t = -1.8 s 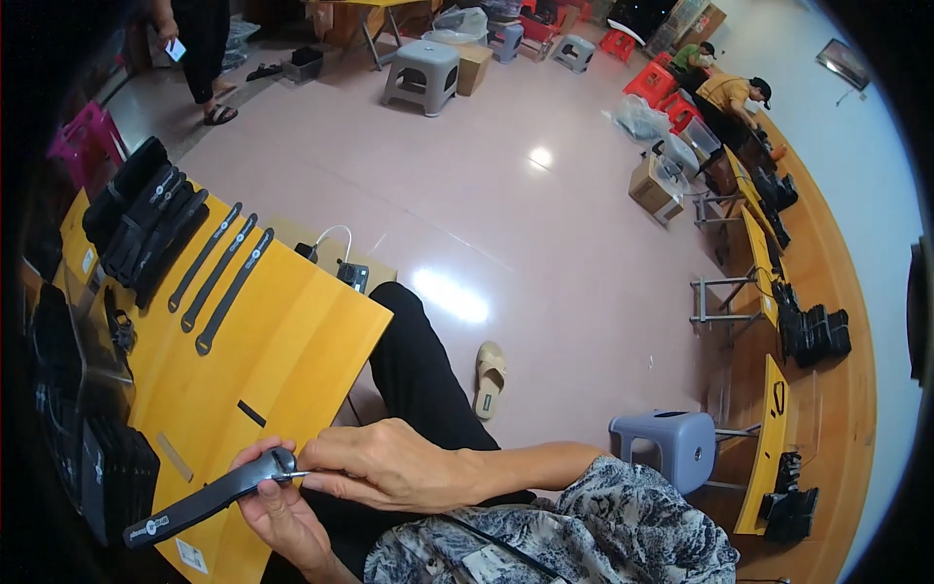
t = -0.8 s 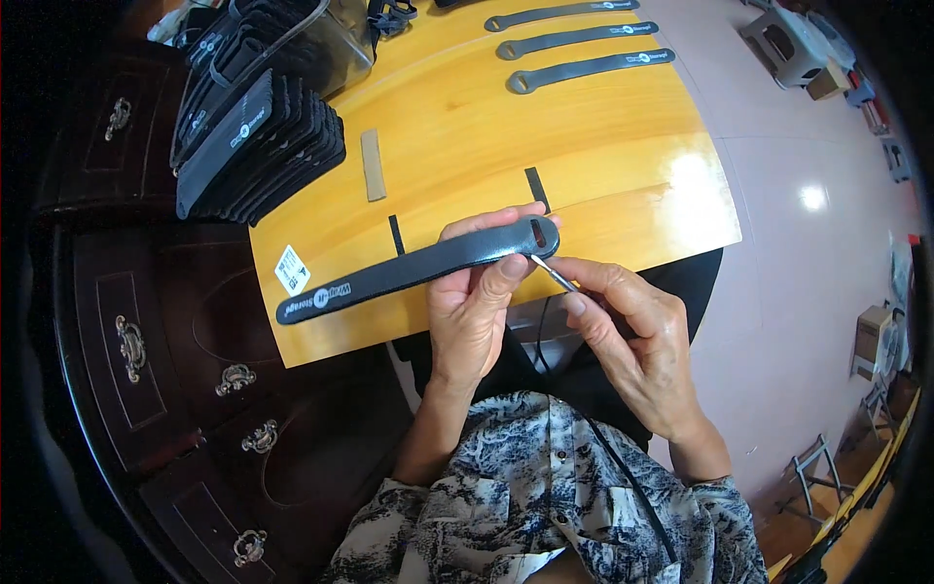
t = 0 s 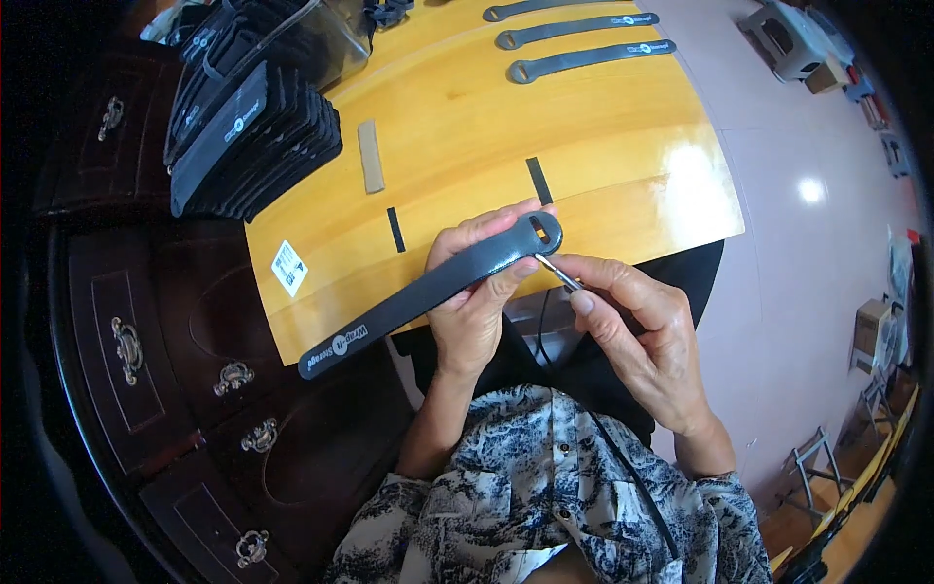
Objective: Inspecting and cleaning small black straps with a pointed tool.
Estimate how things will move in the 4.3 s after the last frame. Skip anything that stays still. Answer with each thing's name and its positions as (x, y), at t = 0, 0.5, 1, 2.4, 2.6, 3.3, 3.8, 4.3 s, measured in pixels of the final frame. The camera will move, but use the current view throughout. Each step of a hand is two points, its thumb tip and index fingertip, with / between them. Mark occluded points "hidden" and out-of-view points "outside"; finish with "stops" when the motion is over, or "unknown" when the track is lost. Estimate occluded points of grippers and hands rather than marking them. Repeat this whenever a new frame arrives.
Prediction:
pointed tool with purple handle: (563, 277) (564, 277) (556, 278) (580, 303) (579, 308) (573, 266) (649, 259) (616, 173)
stuck-together bunch of black straps: (432, 289) (451, 320) (496, 349) (439, 270) (453, 252) (429, 250) (493, 175) (592, 272)
left hand: (537, 264)/(504, 216) (541, 262)/(508, 228) (532, 262)/(514, 248) (562, 311)/(565, 265) (582, 316)/(586, 254) (587, 327)/(589, 287) (530, 275)/(572, 300) (518, 397)/(509, 433)
right hand: (579, 303)/(562, 266) (580, 301)/(555, 270) (577, 295)/(550, 259) (618, 328)/(604, 284) (626, 336)/(615, 293) (628, 298)/(608, 255) (607, 347)/(604, 205) (796, 110)/(791, 111)

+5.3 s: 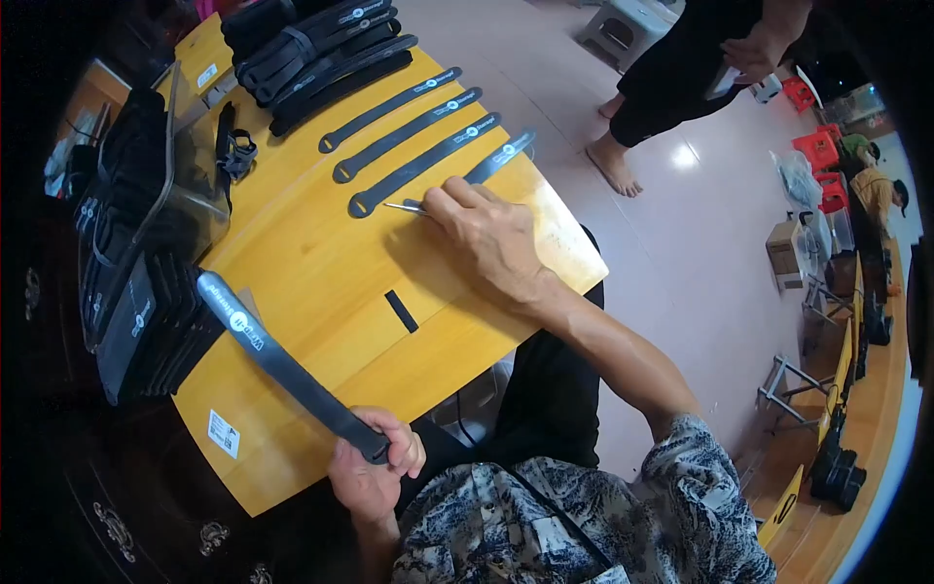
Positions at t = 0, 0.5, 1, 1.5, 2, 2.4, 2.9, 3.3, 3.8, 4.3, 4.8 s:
pointed tool with purple handle: (409, 209) (386, 223) (459, 254) (450, 311) (441, 233) (450, 219) (506, 281) (419, 418) (410, 409) stops
stuck-together bunch of black straps: (295, 380) (289, 386) (296, 410) (295, 429) (299, 397) (305, 381) (274, 402) (287, 428) (306, 442) (305, 438) (323, 478)
black strap with white logo: (474, 175) (457, 191) (450, 216) (450, 216) (449, 203) (452, 190) stops
left hand: (327, 442)/(389, 420) (326, 444)/(370, 421) (341, 471)/(381, 413) (350, 481)/(382, 421) (360, 452)/(393, 402) (366, 437)/(396, 390) (339, 422)/(357, 368) (346, 414)/(341, 373) (368, 406)/(354, 373) (368, 408)/(347, 374) (376, 415)/(340, 398)
right hand: (442, 214)/(444, 213) (399, 240)/(415, 224) (452, 279)/(457, 253) (451, 330)/(443, 311) (445, 238)/(447, 214) (453, 227)/(454, 203) (493, 314)/(488, 288) (433, 439)/(417, 412) (425, 424)/(406, 397) (422, 426)/(404, 397) (421, 431)/(398, 404)

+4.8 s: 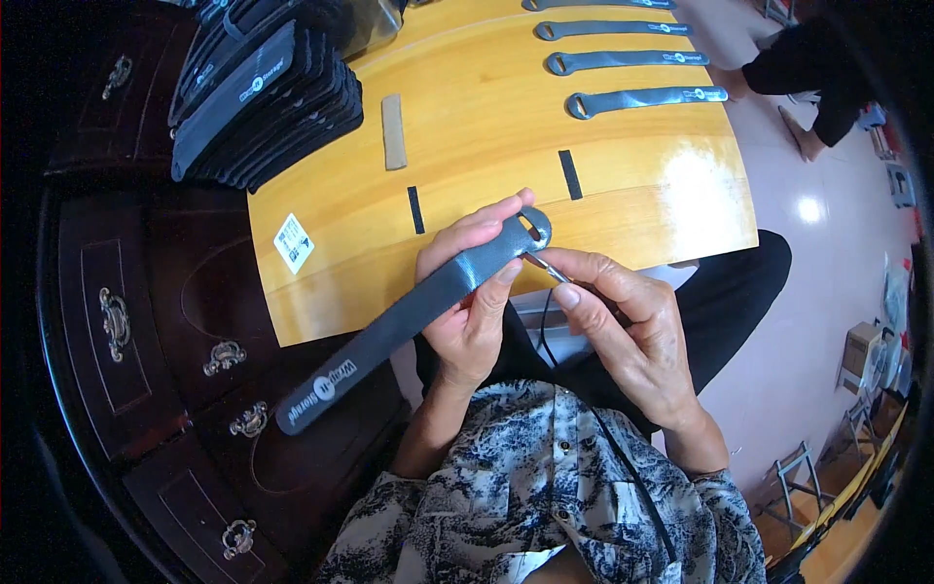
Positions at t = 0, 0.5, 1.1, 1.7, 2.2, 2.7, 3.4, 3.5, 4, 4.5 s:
pointed tool with purple handle: (552, 270) (542, 272) (545, 261) (554, 266) (569, 252) (589, 259) (597, 306) (599, 321) (588, 324) (578, 327)
stuck-together bunch of black straps: (416, 310) (456, 356) (496, 354) (476, 335) (507, 330) (439, 318) (444, 267) (448, 273) (445, 252) (458, 210)
left hand: (518, 258)/(489, 220) (517, 268)/(487, 249) (536, 254)/(515, 242) (538, 274)/(493, 233) (559, 257)/(524, 231) (537, 280)/(515, 243) (613, 336)/(594, 273) (614, 344)/(601, 293) (599, 335)/(606, 300) (569, 330)/(584, 320)
right hand: (563, 296)/(545, 259) (559, 296)/(537, 261) (562, 277)/(532, 246) (564, 293)/(551, 249) (586, 271)/(554, 240) (602, 274)/(600, 223) (641, 346)/(629, 303) (643, 356)/(631, 315) (641, 335)/(627, 295) (616, 356)/(605, 318)

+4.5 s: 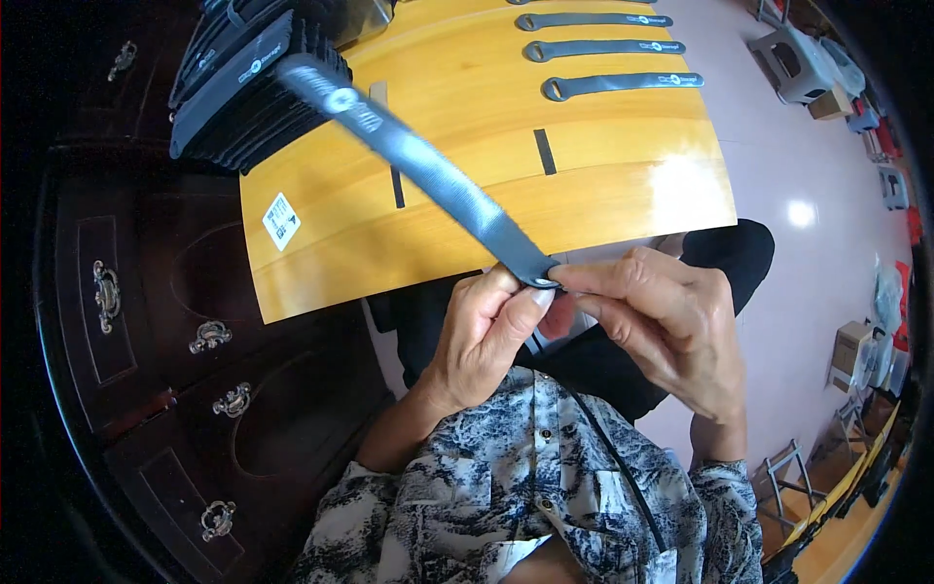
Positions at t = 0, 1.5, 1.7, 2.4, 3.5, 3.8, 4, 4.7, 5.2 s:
pointed tool with purple handle: (549, 283) (748, 230) (744, 214) (668, 154) (893, 333) (854, 290) (809, 259) (593, 234) (619, 169)
stuck-together bunch of black straps: (435, 175) (544, 174) (548, 181) (551, 197) (426, 49) (433, 48) (429, 45) (437, 50) (437, 50)
black strap with white logo: hidden (561, 182) (563, 179) (573, 169) (800, 331) (740, 329) (688, 306) (516, 270) (484, 208)
left hand: (540, 288)/(557, 284) (544, 299)/(582, 267) (539, 279)/(563, 286) (539, 292)/(543, 315) (421, 63)/(408, 94) (434, 65)/(408, 93) (439, 72)/(413, 89) (489, 265)/(483, 242) (391, 217)/(412, 202)
right hand: (588, 314)/(574, 273) (684, 224)/(682, 222) (672, 220)/(677, 209) (621, 143)/(632, 142) (879, 321)/(877, 310) (831, 269)/(828, 273) (749, 239)/(771, 244) (566, 281)/(568, 237) (596, 188)/(593, 196)

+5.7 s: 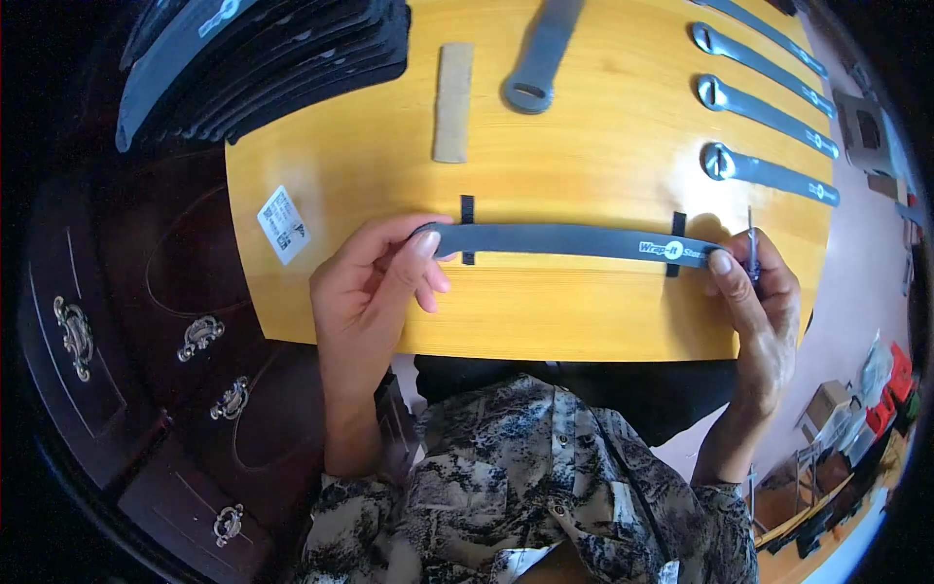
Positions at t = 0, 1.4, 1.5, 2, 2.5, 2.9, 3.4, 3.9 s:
pointed tool with purple handle: (753, 248) (749, 221) (746, 220) (744, 220) (734, 236) (589, 187) (687, 183) (782, 244)
black strap with white logo: (572, 239) (572, 206) (569, 207) (573, 208) (580, 200) (594, 207) stops
left hand: (426, 239)/(442, 222) (435, 202)/(427, 192) (433, 202)/(424, 192) (444, 206)/(435, 198) (453, 232)/(444, 189) (530, 281)/(543, 195) (515, 263)/(523, 179) (457, 161)/(458, 97)
right hand: (718, 254)/(716, 262) (710, 220)/(723, 241) (708, 218)/(722, 241) (705, 218)/(726, 232) (691, 235)/(716, 236) (586, 204)/(621, 208) (673, 186)/(703, 208) (762, 236)/(768, 263)

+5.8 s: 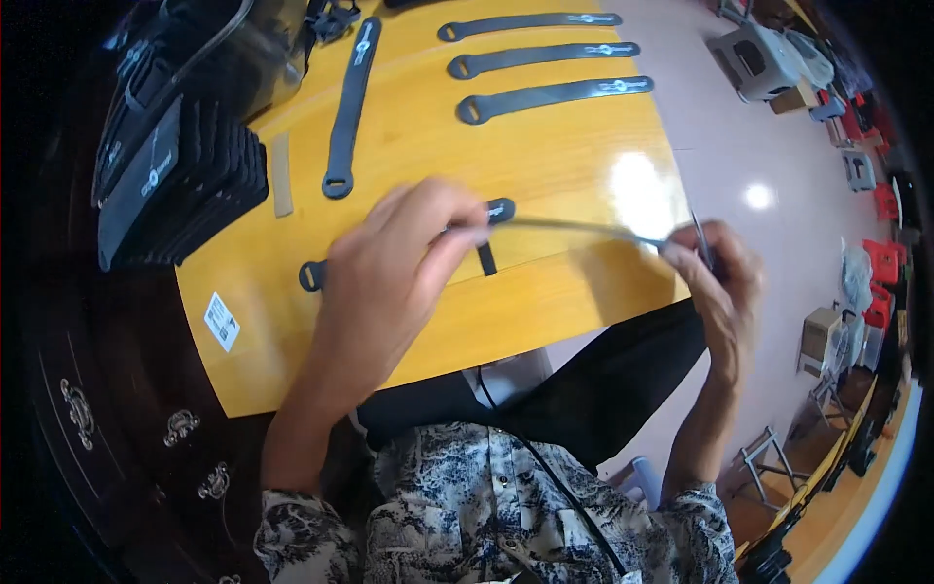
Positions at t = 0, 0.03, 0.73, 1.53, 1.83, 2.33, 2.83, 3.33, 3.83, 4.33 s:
pointed tool with purple handle: (703, 245) (694, 257) (587, 231) (600, 208) (595, 202) (597, 202) (597, 201) (594, 200) (581, 219) (573, 221)
black strap with white logo: (569, 226) (559, 251) (430, 306) (421, 274) (420, 273) (421, 273) (423, 272) (419, 270) (407, 269) (410, 266)
left hand: (469, 225)/(466, 210) (447, 252)/(445, 237) (321, 347)/(321, 326) (320, 309)/(297, 295) (321, 308)/(300, 294) (323, 305)/(302, 293) (324, 302)/(303, 290) (324, 309)/(305, 292) (309, 314)/(304, 308) (308, 316)/(301, 310)
right hand: (664, 244)/(674, 239) (653, 260)/(667, 252) (555, 259)/(556, 257) (567, 227)/(587, 238) (563, 223)/(582, 235) (565, 225)/(584, 233) (563, 225)/(586, 236) (557, 225)/(582, 236) (524, 236)/(547, 241) (518, 238)/(544, 244)

